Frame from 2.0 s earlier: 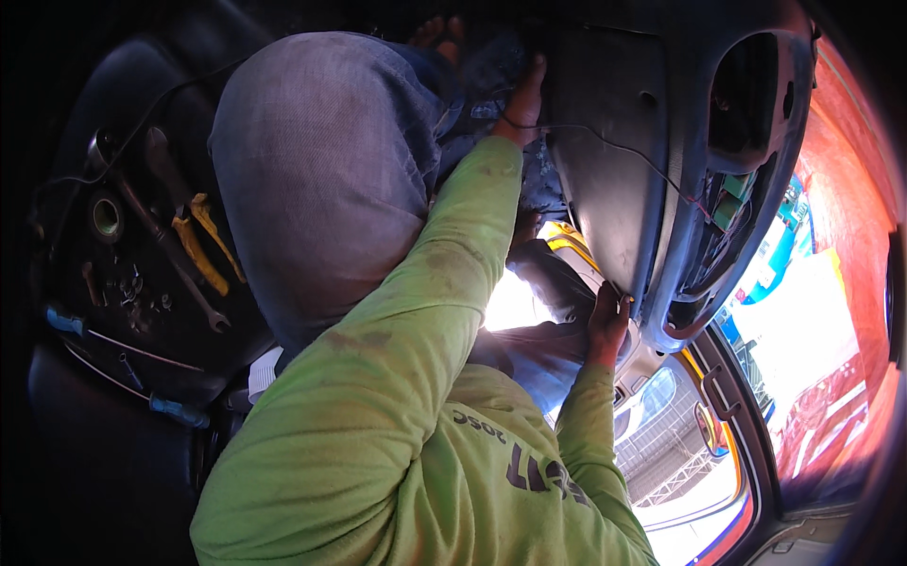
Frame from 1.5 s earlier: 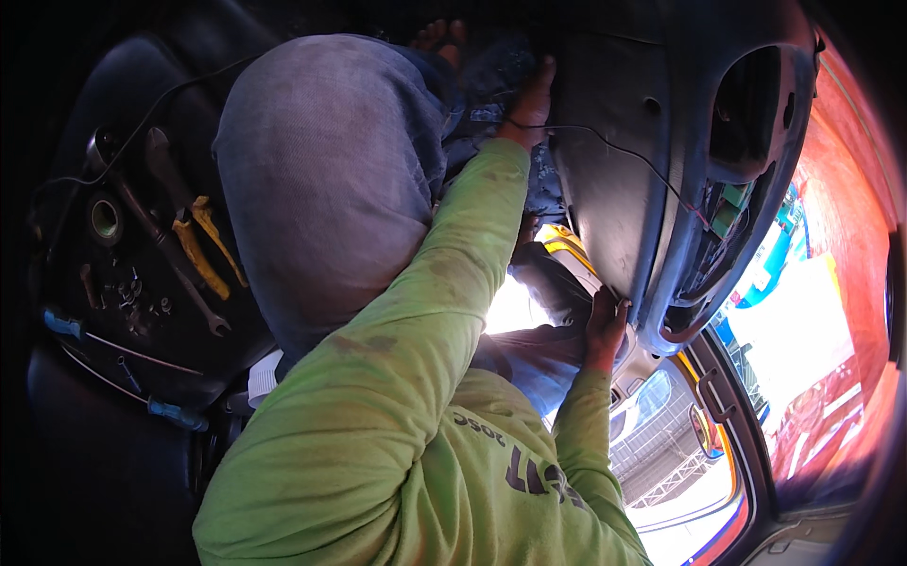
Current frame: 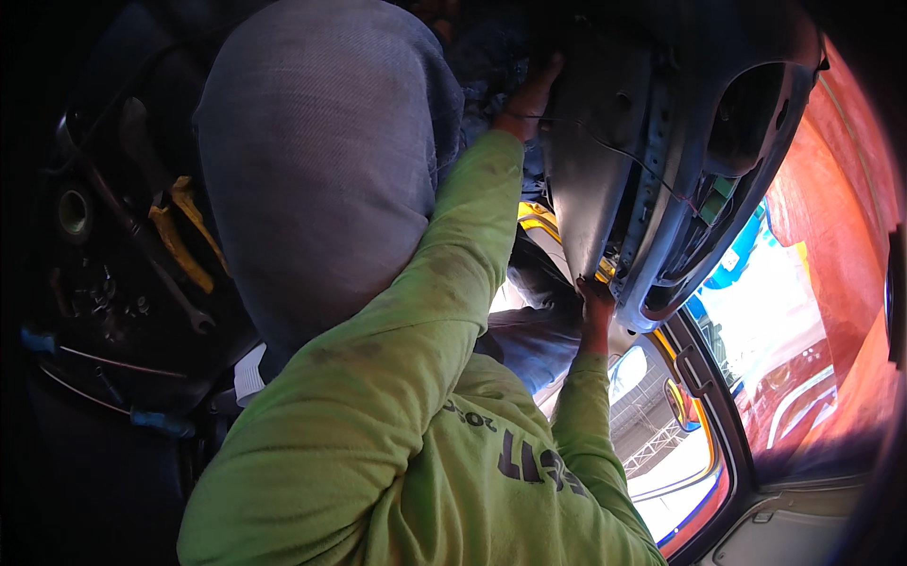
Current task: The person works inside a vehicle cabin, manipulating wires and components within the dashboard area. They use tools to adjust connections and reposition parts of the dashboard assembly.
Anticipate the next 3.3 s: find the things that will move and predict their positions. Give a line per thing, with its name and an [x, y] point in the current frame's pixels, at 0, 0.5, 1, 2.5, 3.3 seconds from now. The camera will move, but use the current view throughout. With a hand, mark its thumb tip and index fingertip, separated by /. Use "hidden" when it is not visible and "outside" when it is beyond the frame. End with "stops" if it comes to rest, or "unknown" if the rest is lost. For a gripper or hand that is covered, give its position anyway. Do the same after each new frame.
gray plastic dashboard panel: [592, 156] [561, 154] [538, 136] hidden hidden
left hand: [554, 57]/[559, 64] [513, 52]/[535, 55] [507, 10]/[500, 16] [523, 94]/outside [71, 285]/[79, 268]
right hand: [580, 281]/[584, 280] [560, 268]/[569, 256] [539, 240]/[545, 220] [559, 276]/[567, 259] [634, 367]/[638, 358]

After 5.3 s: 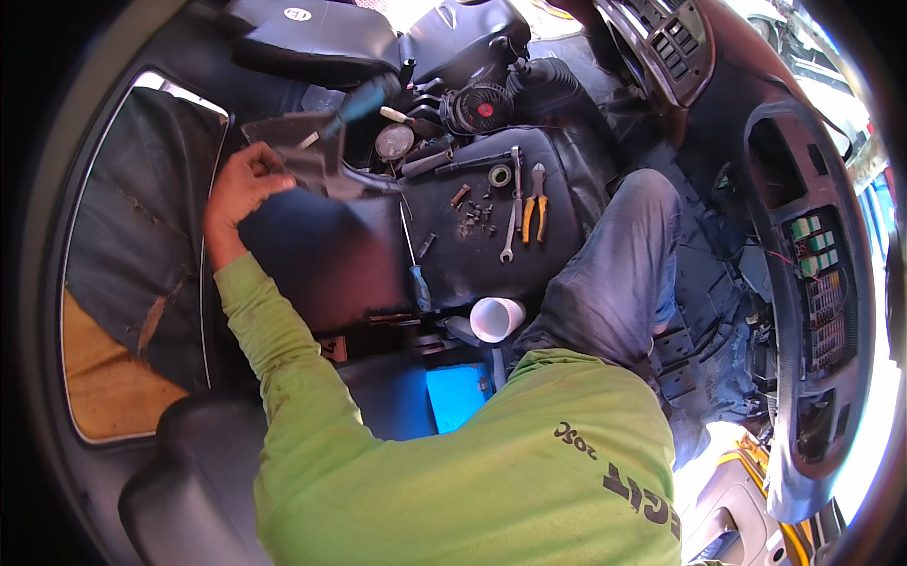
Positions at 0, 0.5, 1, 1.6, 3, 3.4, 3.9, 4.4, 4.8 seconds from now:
blue-handled screwdriver: [333, 125] [479, 347] [519, 318] hidden [586, 430] [589, 432] [660, 349] [668, 281] [661, 276]
left hand: [291, 179]/[277, 170] [413, 341]/[411, 313] [451, 316]/[470, 290] [423, 312]/[425, 288] [584, 401]/[591, 409] [589, 408]/[599, 418] [658, 321]/[666, 314] [679, 278]/[685, 274] [673, 276]/[681, 266]

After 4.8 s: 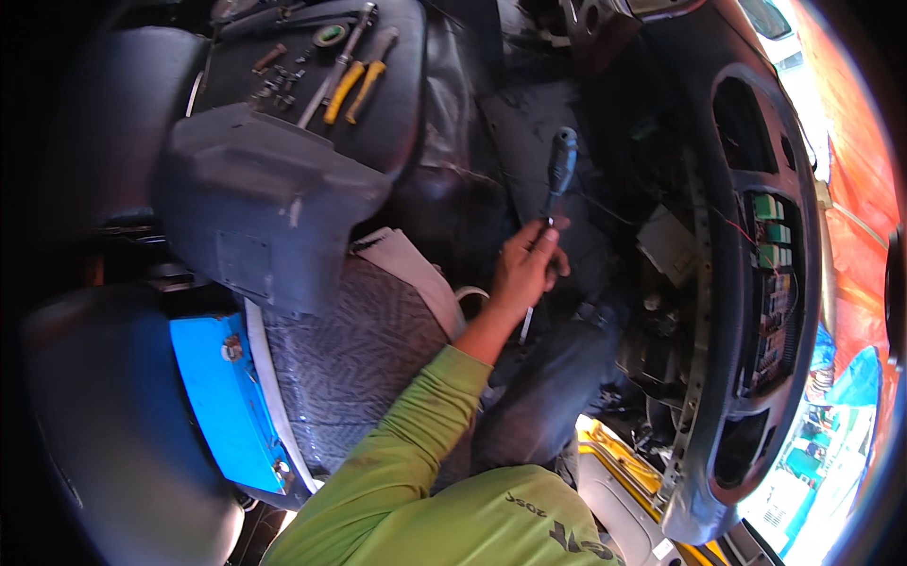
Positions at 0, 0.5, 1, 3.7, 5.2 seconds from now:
gray plastic dashboard panel: [262, 205] [262, 205] [280, 205] [278, 339] [278, 339]
blue-handled screwdriver: [548, 224] [566, 239] [600, 236] [688, 177] [588, 142]
left hand: [557, 233]/[567, 226] [576, 252]/[590, 245] [595, 254]/[601, 250] [722, 298]/[723, 267] [586, 178]/[599, 158]
right hand: [769, 540]/[765, 526] [691, 536]/[720, 490] [315, 227]/[319, 206] outside [717, 150]/[707, 114]

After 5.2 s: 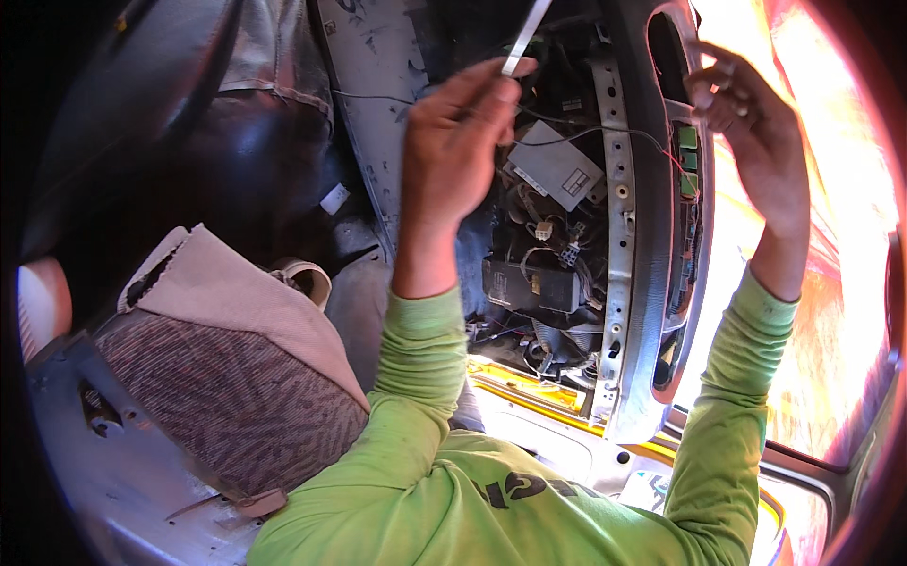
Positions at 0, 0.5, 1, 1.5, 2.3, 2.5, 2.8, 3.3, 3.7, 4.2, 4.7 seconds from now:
blue-handled screwdriver: [522, 40] [595, 27] [670, 25] [738, 35] [724, 5] outside outside outside outside outside outside
small dark screw: hidden hidden hidden hidden hidden hidden hidden outside outside [622, 17] [622, 7]
left hand: [517, 87]/[526, 63] [458, 81]/[467, 50] [488, 82]/[503, 59] [703, 46]/[697, 46] [589, 36]/[588, 29] [580, 30]/[588, 9] [565, 20]/[571, 1] outside outside outside outside
right hand: [705, 92]/[694, 53] [678, 200]/[669, 182] [590, 262]/[600, 246] [592, 286]/[600, 260] unknown

